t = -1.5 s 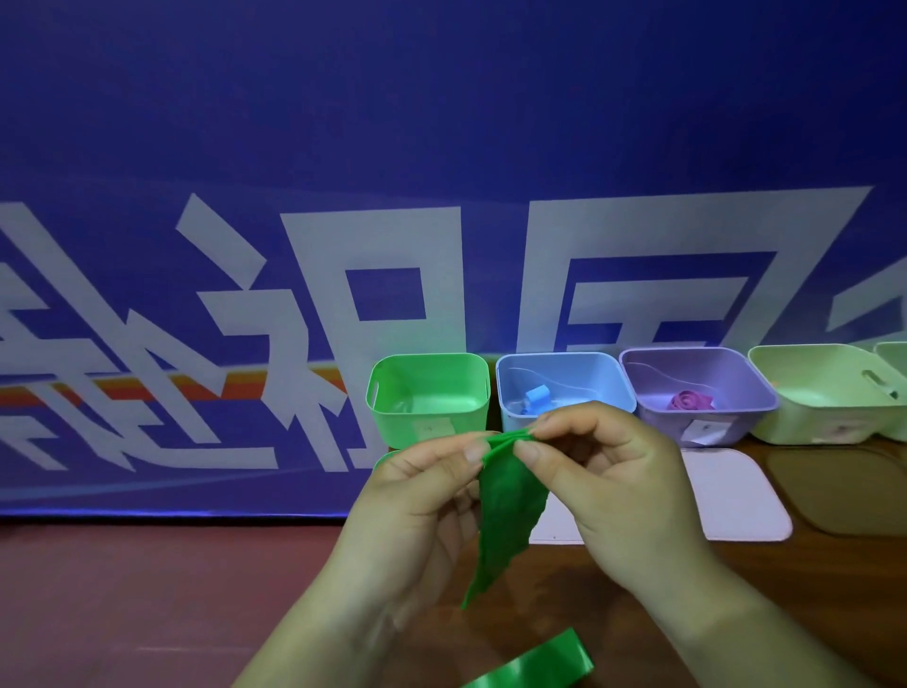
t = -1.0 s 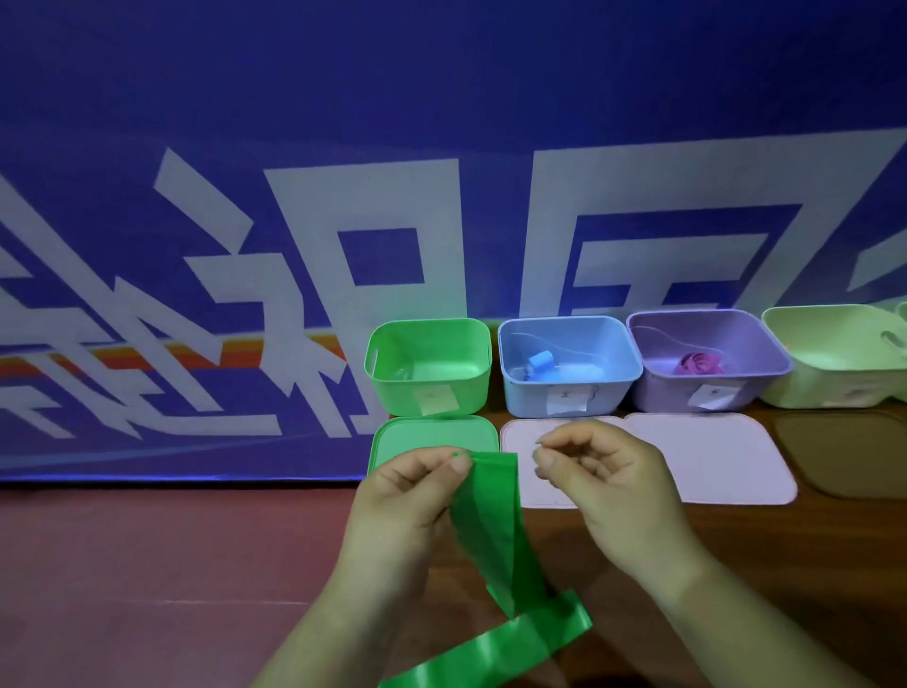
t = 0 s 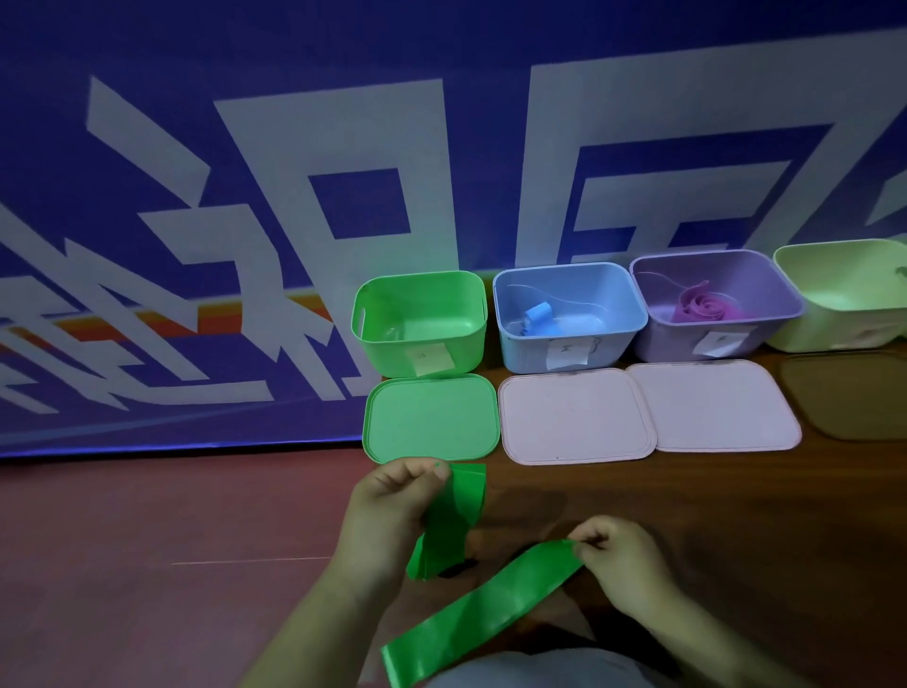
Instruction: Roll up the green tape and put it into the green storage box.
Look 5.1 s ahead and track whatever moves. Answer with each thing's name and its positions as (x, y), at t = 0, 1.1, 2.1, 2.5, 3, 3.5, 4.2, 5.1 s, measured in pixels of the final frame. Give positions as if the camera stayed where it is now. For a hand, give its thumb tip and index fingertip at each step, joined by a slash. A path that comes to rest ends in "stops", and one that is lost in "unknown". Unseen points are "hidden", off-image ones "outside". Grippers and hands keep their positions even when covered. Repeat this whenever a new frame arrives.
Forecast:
green tape strips: (449, 519) (498, 432) (699, 447) (842, 407) (905, 379) (855, 338) (893, 265) (901, 298)
green tape strip: (482, 613) (552, 485) hidden hidden hidden hidden hidden hidden
left hand: (444, 472)/(450, 476) (492, 371)/(508, 362) (692, 351)/(709, 345) (844, 318)/(846, 315) outside/(903, 289) (815, 276)/(822, 243) (866, 177)/outside (871, 234)/outside
right hand: (577, 555)/(568, 553) (539, 422)/(527, 411) (712, 355)/(729, 340) (854, 325)/(887, 311) (887, 290)/outside (866, 277)/(893, 233) outside outside

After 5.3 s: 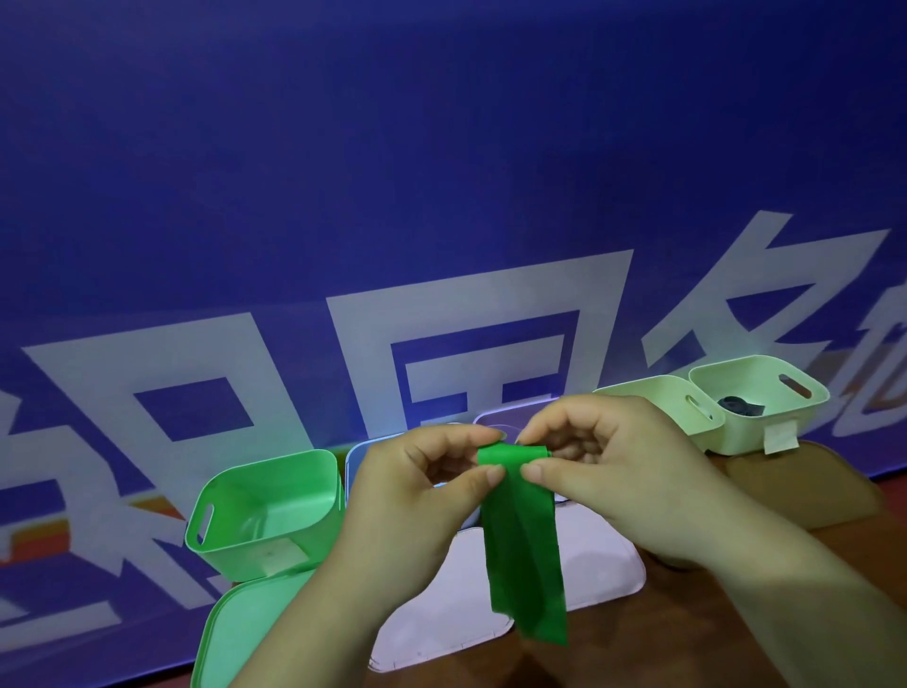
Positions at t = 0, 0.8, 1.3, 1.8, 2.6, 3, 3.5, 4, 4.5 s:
green tape strips: (522, 538) (518, 542) (519, 554) (516, 562) (511, 572) (502, 603) (543, 618) (616, 617) (715, 569)
left hand: (497, 470)/(501, 436) (504, 481)/(507, 451) (491, 479)/(491, 461) (498, 476)/(495, 465) (499, 479)/(497, 472) (496, 512)/(497, 491) (529, 543)/(528, 508) (595, 528)/(592, 485) (682, 481)/(658, 426)
right hand: (526, 468)/(520, 447) (527, 479)/(522, 460) (519, 489)/(514, 454) (523, 489)/(515, 458) (522, 507)/(519, 469) (518, 517)/(512, 490) (544, 514)/(541, 516) (616, 482)/(607, 496) (710, 506)/(713, 454)

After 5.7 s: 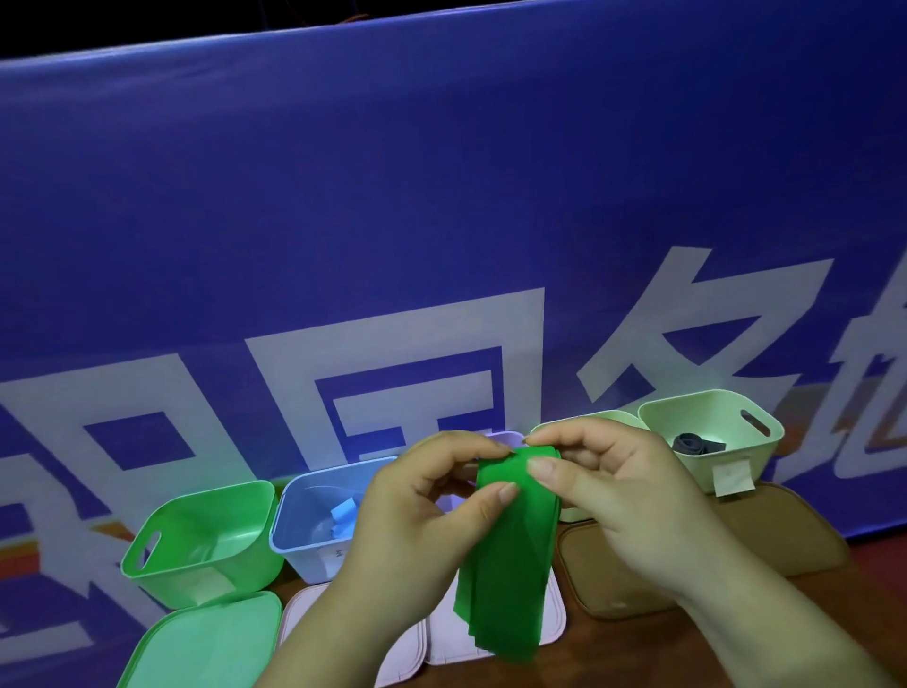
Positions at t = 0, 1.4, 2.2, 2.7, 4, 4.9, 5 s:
green tape strips: (510, 552) (535, 498) (524, 497) (517, 495) (512, 499) (520, 497) (522, 495)
left hand: (512, 492)/(510, 452) (521, 442)/(520, 411) (521, 438)/(513, 408) (505, 466)/(501, 425) (500, 457)/(496, 425) (507, 467)/(504, 424) (508, 465)/(505, 424)
right hand: (535, 467)/(527, 443) (547, 448)/(541, 410) (532, 454)/(535, 410) (531, 458)/(520, 425) (522, 464)/(524, 423) (534, 468)/(530, 414) (533, 472)/(531, 416)

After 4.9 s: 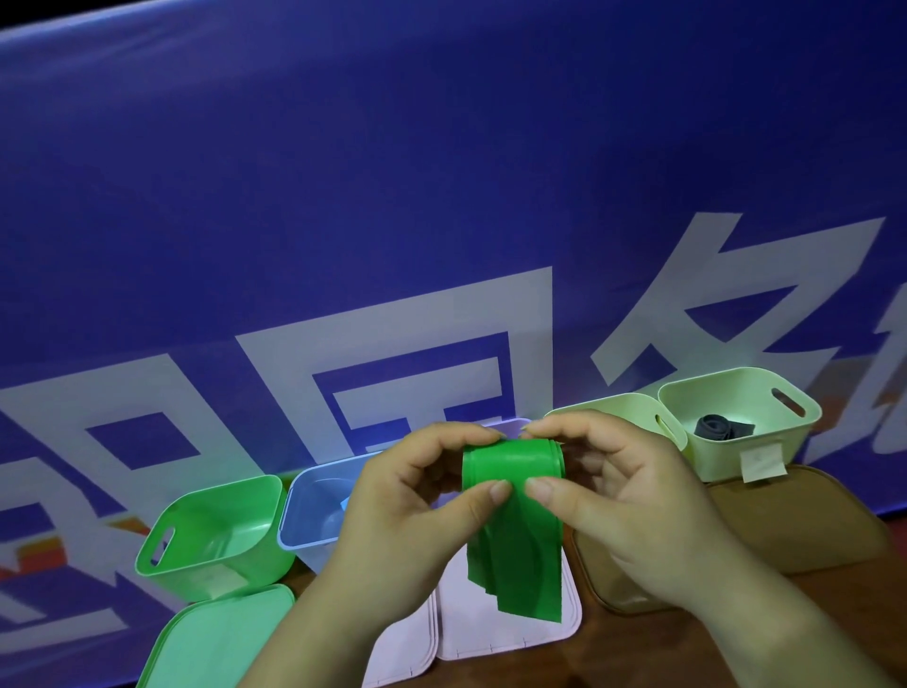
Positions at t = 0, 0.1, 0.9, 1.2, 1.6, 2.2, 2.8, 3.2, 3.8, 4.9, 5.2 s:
green tape strips: (516, 526) (518, 524) (524, 519) (525, 523) (524, 518) (526, 522) (527, 522) (525, 511) stops
left hand: (501, 489)/(497, 439) (502, 487)/(498, 439) (513, 497)/(504, 435) (515, 494)/(508, 439) (517, 490)/(506, 439) (514, 489)/(506, 439) (512, 499)/(504, 441) (505, 492)/(501, 444) (521, 502)/(505, 435) (511, 487)/(508, 454) (518, 512)/(505, 442)
right hand: (532, 491)/(527, 428) (532, 495)/(527, 430) (538, 486)/(534, 432) (540, 486)/(536, 434) (542, 495)/(537, 428) (543, 489)/(537, 431) (545, 477)/(534, 428) (542, 499)/(537, 435) (549, 479)/(541, 435) (543, 510)/(533, 446) (541, 483)/(537, 447)

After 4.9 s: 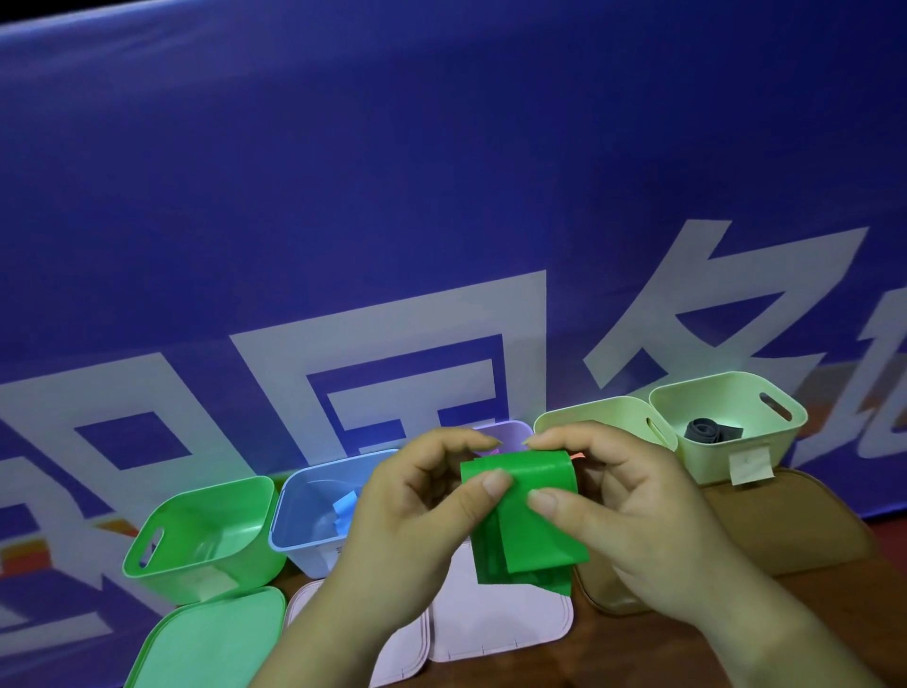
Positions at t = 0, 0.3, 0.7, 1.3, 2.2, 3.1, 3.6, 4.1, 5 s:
green tape strips: (523, 515) (526, 509) (524, 500) (518, 501) (527, 492) (522, 490) (512, 485) (514, 502) (371, 613)
left hand: (506, 484)/(503, 452) (513, 508)/(500, 440) (506, 501)/(495, 445) (497, 489)/(497, 451) (518, 495)/(503, 449) (512, 507)/(512, 457) (499, 491)/(498, 455) (522, 530)/(507, 474) (371, 624)/(365, 598)
right hand: (537, 505)/(528, 444) (535, 480)/(531, 445) (539, 474)/(529, 440) (543, 486)/(531, 436) (551, 477)/(538, 432) (548, 478)/(532, 449) (548, 488)/(526, 451) (540, 499)/(528, 476) (396, 607)/(383, 578)

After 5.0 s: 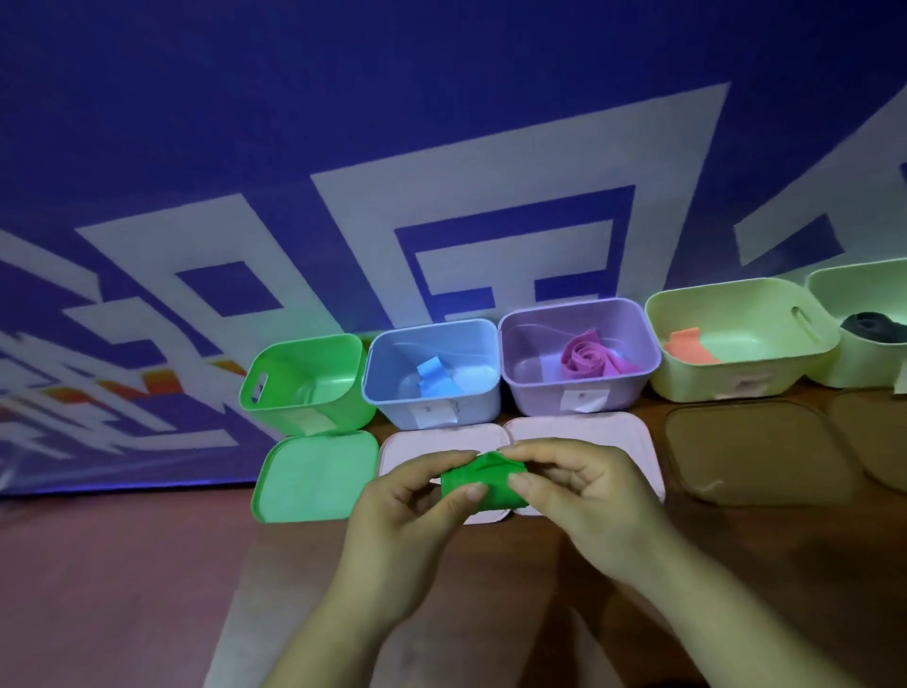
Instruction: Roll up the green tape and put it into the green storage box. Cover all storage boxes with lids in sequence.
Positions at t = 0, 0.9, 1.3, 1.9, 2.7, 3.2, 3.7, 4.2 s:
green tape strips: (486, 481) (285, 378) (336, 390) (333, 392) (333, 392) (333, 392) hidden hidden
green plastic lid: (315, 477) (315, 477) (315, 477) (315, 477) (312, 476) (288, 463) (277, 411) (298, 379)
left hand: (491, 494)/(481, 468) (277, 380)/(282, 363) (328, 389)/(339, 377) (292, 393)/(295, 370) (269, 532)/(267, 502) (236, 496)/(242, 492) (222, 390)/(217, 379) (272, 392)/(261, 351)
right hand: (515, 481)/(501, 451) (297, 380)/(301, 362) (322, 381)/(348, 364) (319, 414)/(334, 396) (338, 513)/(345, 489) (312, 486)/(312, 464) (294, 377)/(291, 356) (319, 335)/(331, 322)

